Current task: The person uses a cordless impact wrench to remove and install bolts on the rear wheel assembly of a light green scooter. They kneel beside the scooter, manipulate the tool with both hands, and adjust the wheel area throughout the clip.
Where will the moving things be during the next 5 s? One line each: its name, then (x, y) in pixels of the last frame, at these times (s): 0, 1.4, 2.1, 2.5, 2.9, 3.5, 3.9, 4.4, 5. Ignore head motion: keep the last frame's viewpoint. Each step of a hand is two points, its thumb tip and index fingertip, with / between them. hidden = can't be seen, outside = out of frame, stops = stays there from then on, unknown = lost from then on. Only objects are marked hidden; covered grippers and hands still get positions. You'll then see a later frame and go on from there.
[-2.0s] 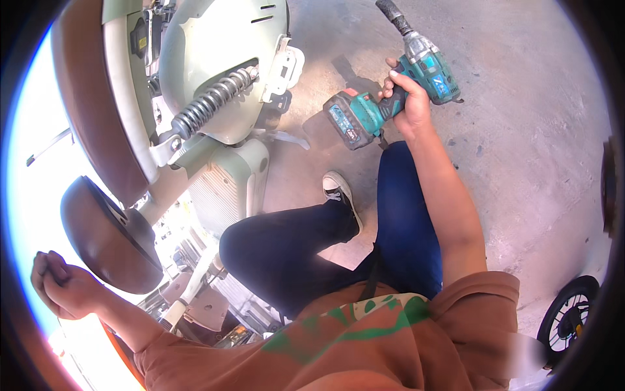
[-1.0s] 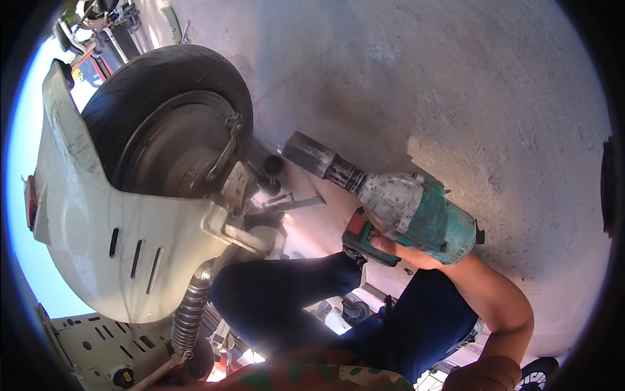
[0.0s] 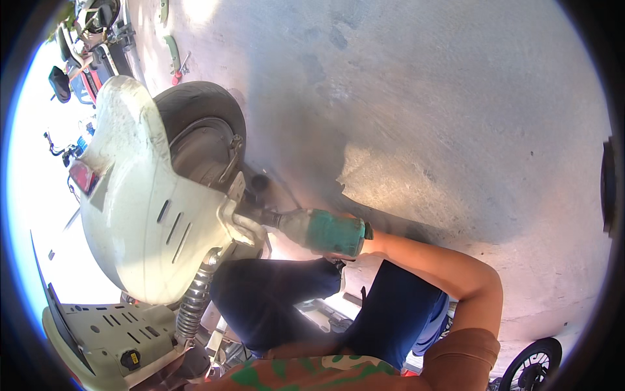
teal cordless impact wrench: (322, 233) (335, 207) (350, 204) (333, 211) (319, 246) (316, 248) (308, 255) (308, 257) (314, 249)
right hand: (322, 249)/(309, 234) (316, 206)/(310, 186) (334, 204)/(329, 185) (317, 214)/(311, 193) (299, 248)/(291, 226) (297, 250)/(290, 229) (292, 257)/(284, 236) (294, 260)/(286, 240) (294, 250)/(290, 229)

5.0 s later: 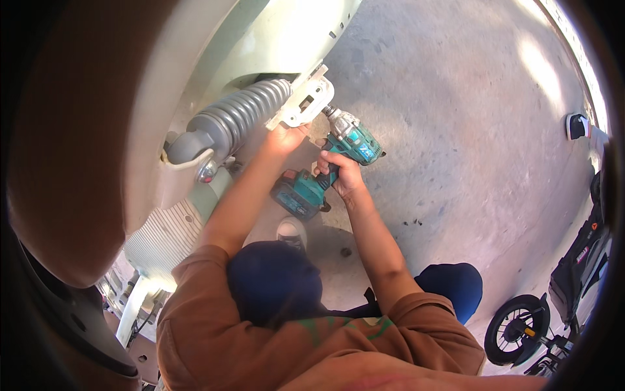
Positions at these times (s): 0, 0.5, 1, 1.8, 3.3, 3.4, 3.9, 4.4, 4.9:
left hand: (288, 102)/(296, 95) (301, 102)/(306, 102) (296, 100)/(303, 97) (287, 98)/(296, 92) (286, 238)/(284, 242) (283, 238)/(282, 244) (269, 227)/(263, 241) (234, 194)/(195, 155) (250, 116)/(243, 103)

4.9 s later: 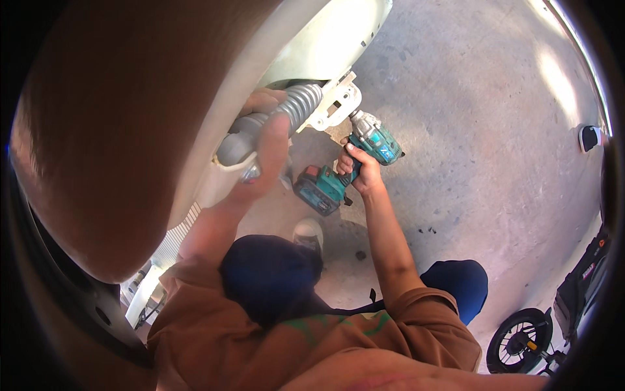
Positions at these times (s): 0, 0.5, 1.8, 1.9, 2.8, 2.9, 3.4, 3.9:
left hand: (280, 116)/(273, 102) (279, 116)/(274, 100) (280, 113)/(275, 95) (280, 113)/(275, 94) (278, 112)/(274, 94) (278, 112)/(274, 94) (275, 105)/(272, 91) (130, 98)/(137, 87)

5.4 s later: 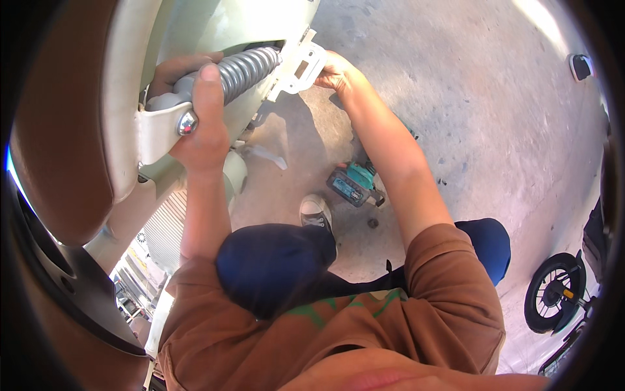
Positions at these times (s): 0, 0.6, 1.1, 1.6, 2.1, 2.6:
small silver nut: hidden hidden hidden hidden (322, 161) (564, 243)
left hand: (210, 67)/(207, 62) (205, 68)/(204, 63) (195, 74)/(192, 62) (193, 91)/(182, 74) (300, 125)/(337, 117) (566, 143)/(570, 123)
right hand: (297, 51)/(290, 52) (298, 55)/(288, 49) (287, 64)/(294, 52) (289, 66)/(294, 53) (404, 67)/(381, 76) (542, 276)/(581, 218)

